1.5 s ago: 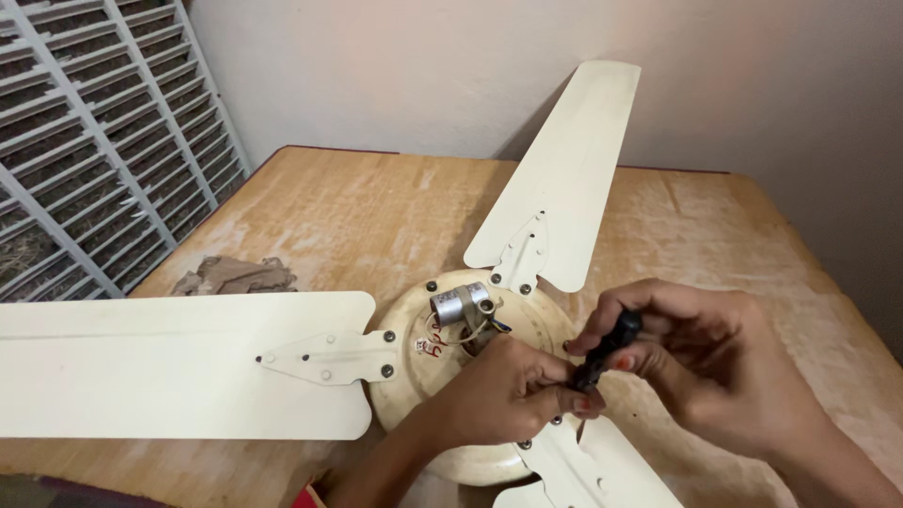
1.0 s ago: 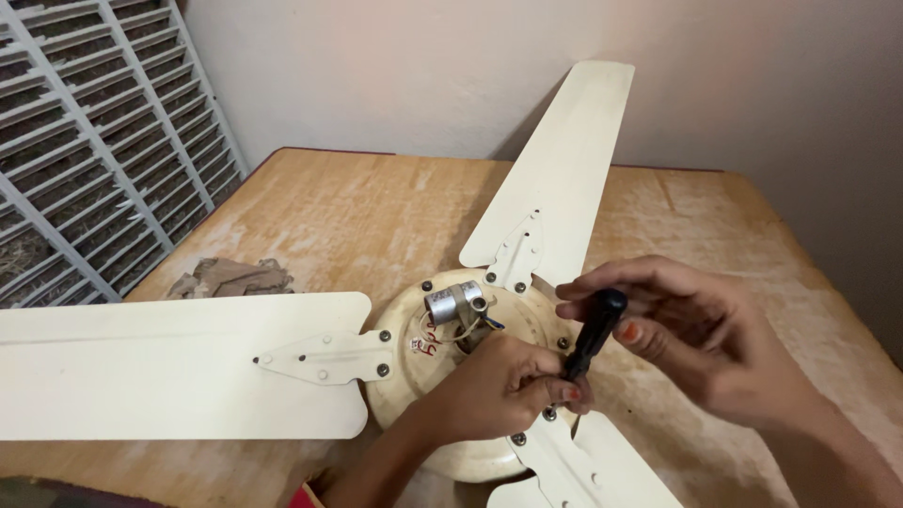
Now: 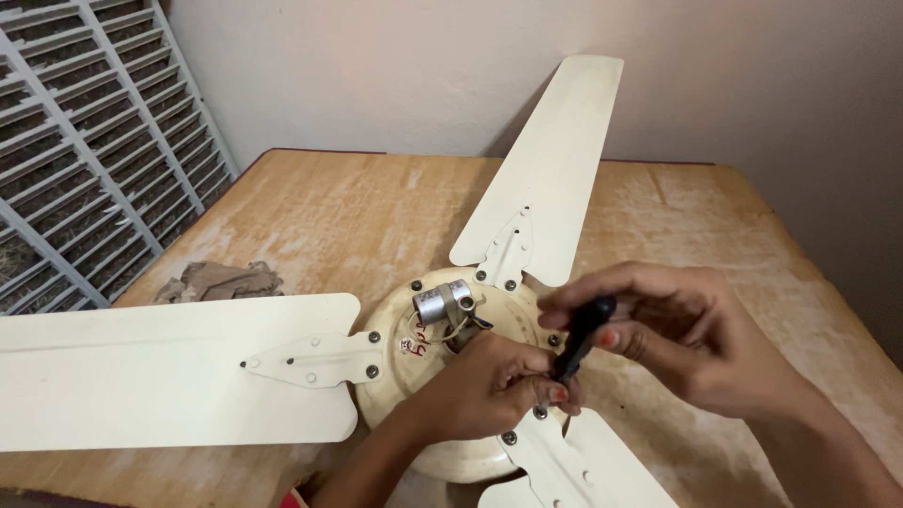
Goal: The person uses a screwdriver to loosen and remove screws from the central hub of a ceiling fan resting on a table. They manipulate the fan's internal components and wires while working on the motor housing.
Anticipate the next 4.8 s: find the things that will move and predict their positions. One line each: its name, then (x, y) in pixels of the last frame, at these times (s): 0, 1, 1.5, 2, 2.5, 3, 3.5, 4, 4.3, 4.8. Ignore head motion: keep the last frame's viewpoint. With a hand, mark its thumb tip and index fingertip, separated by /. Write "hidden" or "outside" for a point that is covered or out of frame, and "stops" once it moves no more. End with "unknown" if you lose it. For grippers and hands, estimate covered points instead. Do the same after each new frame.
left hand: (561, 395)/(573, 402) (547, 393)/(573, 402) (565, 402)/(579, 395) (558, 387)/(568, 371) (555, 388)/(568, 373) (550, 385)/(568, 381) (544, 389)/(566, 383) (549, 388)/(566, 382) (550, 389)/(572, 370) (549, 393)/(568, 391)
right hand: (595, 334)/(567, 312) (588, 344)/(569, 289) (597, 338)/(566, 317) (599, 353)/(569, 333) (586, 355)/(559, 328) (572, 369)/(575, 370) (567, 367)/(569, 372) (576, 364)/(570, 361) (568, 347)/(562, 333) (565, 365)/(543, 328)

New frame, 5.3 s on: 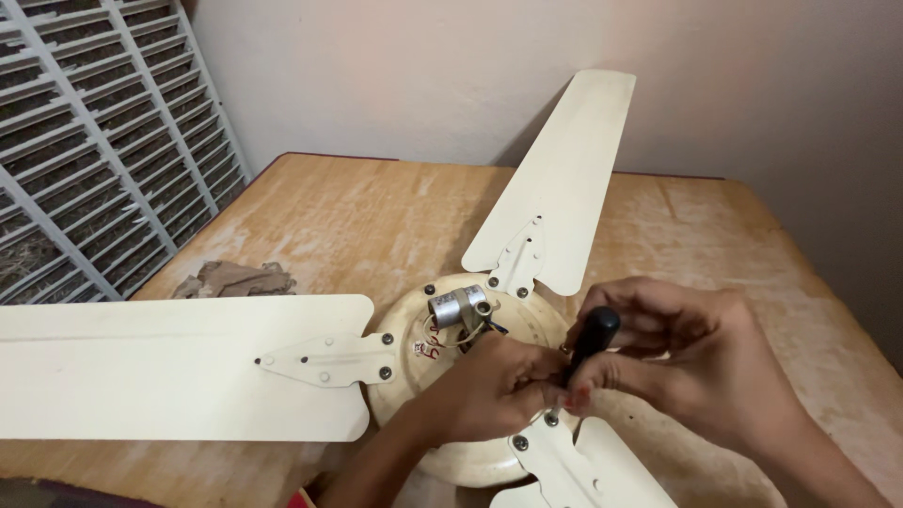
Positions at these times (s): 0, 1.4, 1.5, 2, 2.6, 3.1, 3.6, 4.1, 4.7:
black-handled screwdriver: (581, 360) (586, 357) (588, 359) (579, 364) (572, 356) (683, 328) (629, 408) (636, 398) (627, 426)
left hand: (552, 393)/(576, 392) (558, 397)/(579, 401) (555, 399)/(583, 396) (561, 402)/(578, 413) (553, 399)/(571, 401) outside/(538, 436) outside/(554, 499) outside/(547, 495) outside/(527, 486)
right hand: (585, 373)/(581, 328) (578, 349)/(582, 300) (577, 340)/(595, 317) (570, 360)/(563, 346) (559, 337)/(560, 311) (715, 338)/(679, 316) (607, 452)/(619, 415) (605, 442)/(630, 404) (600, 452)/(616, 434)

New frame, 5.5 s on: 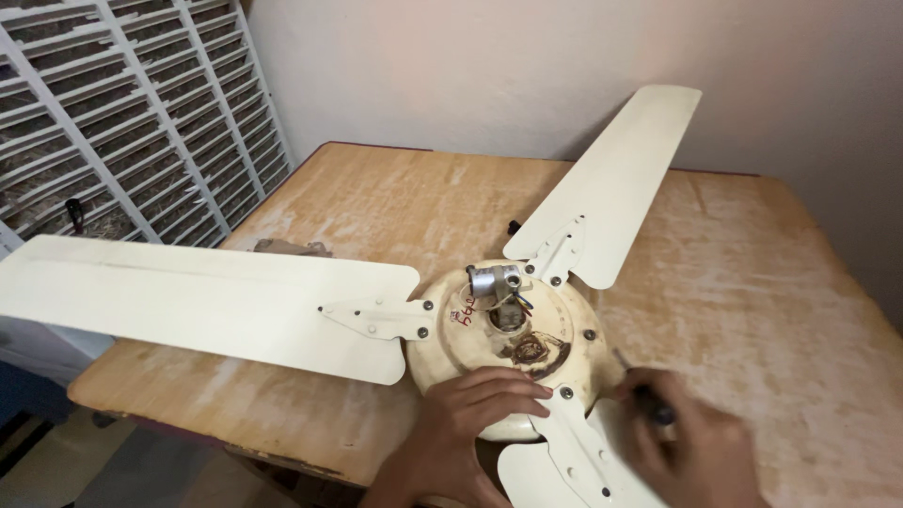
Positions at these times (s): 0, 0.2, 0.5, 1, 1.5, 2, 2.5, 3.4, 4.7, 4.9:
black-handled screwdriver: (642, 391) (693, 338) (657, 295) (605, 318) (603, 328) (601, 330) (599, 330) (590, 327) (599, 345) (583, 339)
left hand: outside/(536, 412) outside/(538, 392) (557, 386)/(555, 347) (586, 355)/(593, 334) (578, 367)/(586, 353) (577, 369)/(587, 356) (579, 363)/(585, 354) (572, 363)/(581, 363) (572, 379)/(582, 374) (570, 374)/(580, 374)
right hand: (629, 409)/(630, 379) (689, 360)/(690, 326) (659, 301)/(657, 274) (601, 311)/(616, 288) (595, 324)/(612, 298) (592, 328)/(607, 295) (598, 333)/(599, 304) (591, 317)/(579, 290) (561, 327)/(582, 331) (551, 302)/(555, 314)

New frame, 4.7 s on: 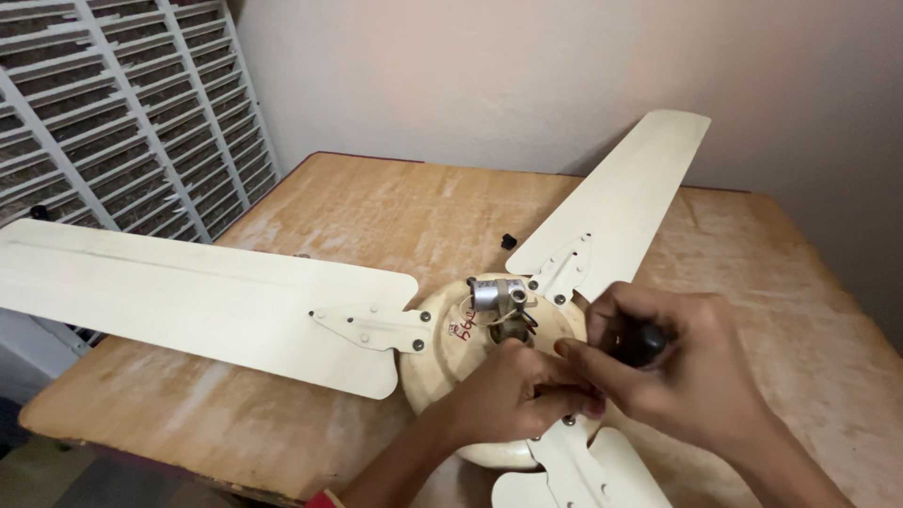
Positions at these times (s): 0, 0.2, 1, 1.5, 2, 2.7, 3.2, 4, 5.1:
black-handled screwdriver: (617, 367) (601, 361) (589, 363) (595, 357) (597, 366) (595, 351) stops
left hand: (585, 404)/(597, 399) (583, 398)/(593, 398) (576, 396)/(585, 385) (582, 400)/(581, 390) (583, 408)/(590, 392) (579, 400)/(593, 383) (570, 393)/(576, 386) (574, 385)/(579, 398) (573, 391)/(587, 395)
right hand: (576, 346)/(598, 351) (574, 319)/(574, 332) (579, 266)/(562, 329) (603, 349)/(594, 333) (592, 368)/(594, 355) (587, 356)/(593, 344) (562, 330)/(588, 316) (583, 320)/(540, 295) (593, 298)/(571, 305)

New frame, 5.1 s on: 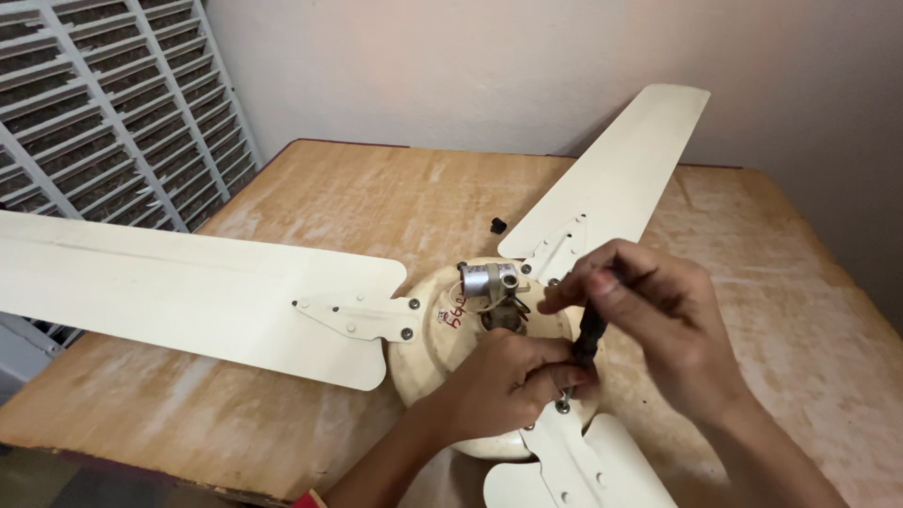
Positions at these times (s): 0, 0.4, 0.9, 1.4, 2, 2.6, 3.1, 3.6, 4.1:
black-handled screwdriver: (590, 334) (600, 343) (608, 351) (610, 352) (599, 346) (600, 350) (606, 335) (605, 331) (601, 341)
left hand: (573, 376)/(588, 380) (573, 379)/(589, 378) (579, 391)/(585, 383) (576, 394)/(590, 376) (580, 387)/(588, 377) (585, 390)/(585, 378) (585, 383)/(586, 374) (579, 388)/(591, 372) (574, 385)/(588, 373)
right hand: (595, 278)/(571, 287) (648, 271)/(596, 321) (625, 269)/(622, 329) (652, 280)/(629, 336) (625, 308)/(604, 307) (626, 339)/(598, 318) (596, 302)/(634, 308) (592, 272)/(624, 294) (581, 274)/(619, 314)

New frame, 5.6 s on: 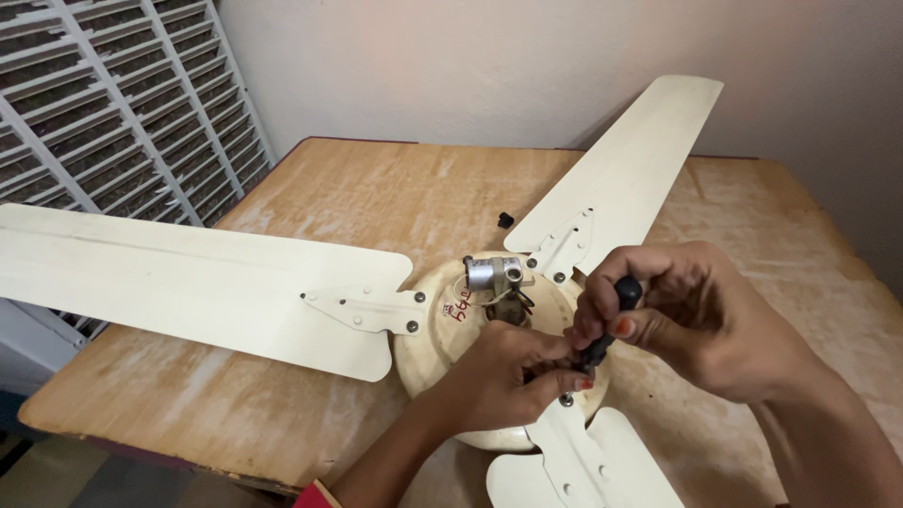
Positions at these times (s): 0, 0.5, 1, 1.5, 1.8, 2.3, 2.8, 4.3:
black-handled screwdriver: (600, 340) (597, 343) (596, 344) (591, 331) (590, 335) (589, 340) (588, 334) (580, 350)
right hand: (597, 331)/(607, 331) (594, 329)/(596, 333) (598, 340)/(584, 335) (608, 289)/(557, 296) (583, 324)/(565, 326) (566, 336)/(565, 331) (645, 258)/(540, 289) (586, 352)/(557, 324)

